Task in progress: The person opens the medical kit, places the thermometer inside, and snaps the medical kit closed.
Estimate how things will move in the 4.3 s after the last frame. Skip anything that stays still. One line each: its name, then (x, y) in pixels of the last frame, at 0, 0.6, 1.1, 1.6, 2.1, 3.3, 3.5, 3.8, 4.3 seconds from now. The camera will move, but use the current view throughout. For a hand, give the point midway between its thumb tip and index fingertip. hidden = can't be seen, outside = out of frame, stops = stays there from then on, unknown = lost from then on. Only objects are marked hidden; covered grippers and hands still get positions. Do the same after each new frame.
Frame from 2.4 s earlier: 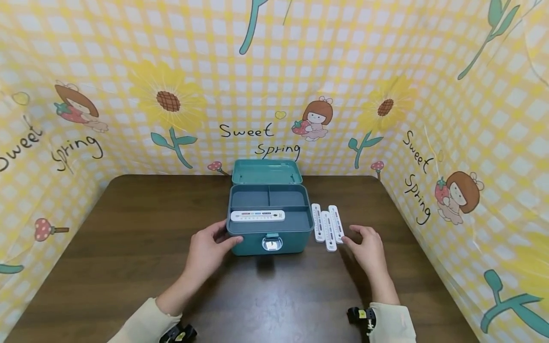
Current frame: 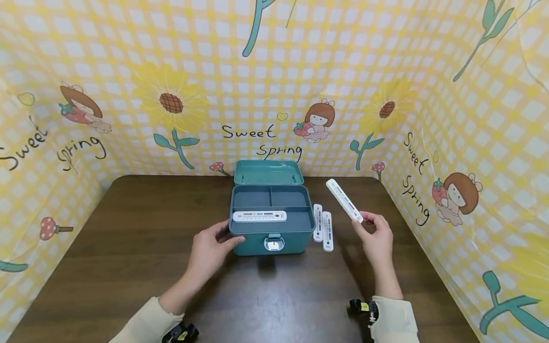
white thermometer case: (345, 201) (335, 198) (320, 204) (305, 213) (296, 221) (280, 224) (280, 224) (275, 224) (268, 224)
right hand: (346, 216) (342, 208) (331, 208) (317, 213) (307, 217) (293, 220) (292, 221) (288, 222) (281, 223)

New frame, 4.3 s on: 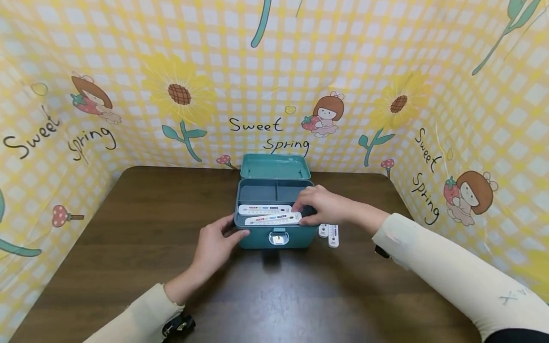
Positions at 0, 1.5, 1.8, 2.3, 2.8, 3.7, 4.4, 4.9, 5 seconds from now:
right hand: (286, 218) (281, 221) (281, 221) (284, 215) (294, 206) (328, 211) (331, 223) (328, 230) (327, 232)

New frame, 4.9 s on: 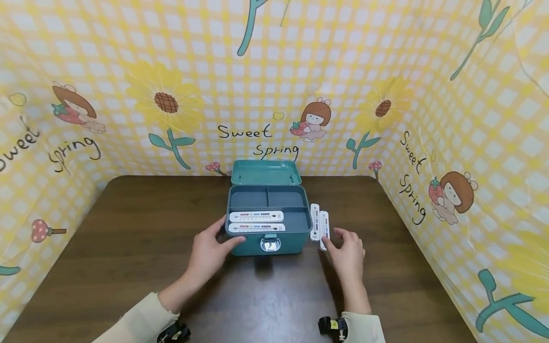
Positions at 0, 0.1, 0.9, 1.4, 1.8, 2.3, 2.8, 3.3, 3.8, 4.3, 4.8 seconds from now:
white thermometer case: (324, 230) (324, 230) (326, 230) (329, 230) (331, 229) (335, 223) (336, 211) (336, 204) (332, 199) (325, 200) (314, 205)
right hand: (320, 234) (319, 235) (314, 244) (318, 243) (325, 243) (331, 236) (335, 226) (340, 217) (340, 210) (337, 205) (325, 203)

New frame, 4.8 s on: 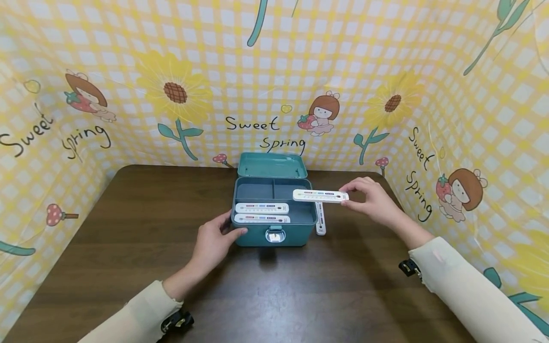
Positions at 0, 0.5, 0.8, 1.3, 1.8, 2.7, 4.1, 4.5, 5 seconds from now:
white thermometer case: (321, 196) (306, 202) (302, 204) (295, 203) (291, 204) (281, 203) (265, 204) stops
right hand: (330, 198) (316, 200) (311, 202) (306, 203) (301, 203) (291, 203) (277, 205) stops

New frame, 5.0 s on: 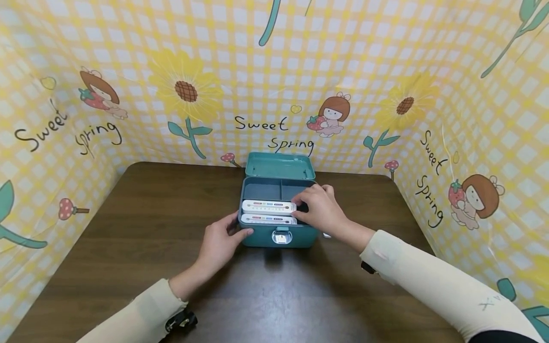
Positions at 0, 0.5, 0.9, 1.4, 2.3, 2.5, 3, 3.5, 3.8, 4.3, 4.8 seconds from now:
white thermometer case: (327, 235) (327, 235) (327, 235) (327, 235) (327, 235) (327, 235) (337, 220) (335, 220) (335, 219) (339, 220) (348, 210)
right hand: (282, 208) (284, 208) (296, 201) (319, 203) (329, 215) (328, 218) (323, 223) (318, 228) (317, 228) (323, 229) (333, 218)

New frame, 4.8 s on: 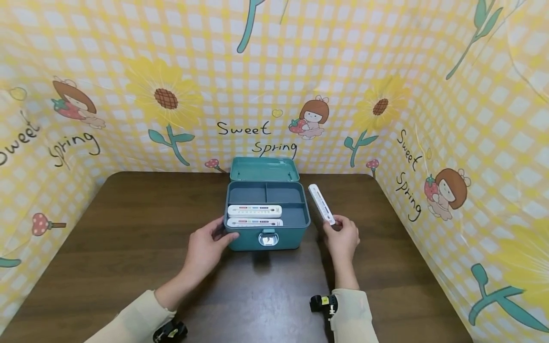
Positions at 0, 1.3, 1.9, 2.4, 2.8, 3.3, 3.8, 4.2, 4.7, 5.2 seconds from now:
white thermometer case: (322, 205) (302, 202) (291, 211) (288, 215) (278, 216) (271, 215) (264, 216) (259, 217) (254, 217) (251, 217)
right hand: (319, 218) (313, 207) (302, 213) (298, 217) (291, 220) (286, 220) (279, 219) (275, 219) (271, 219) (270, 221)

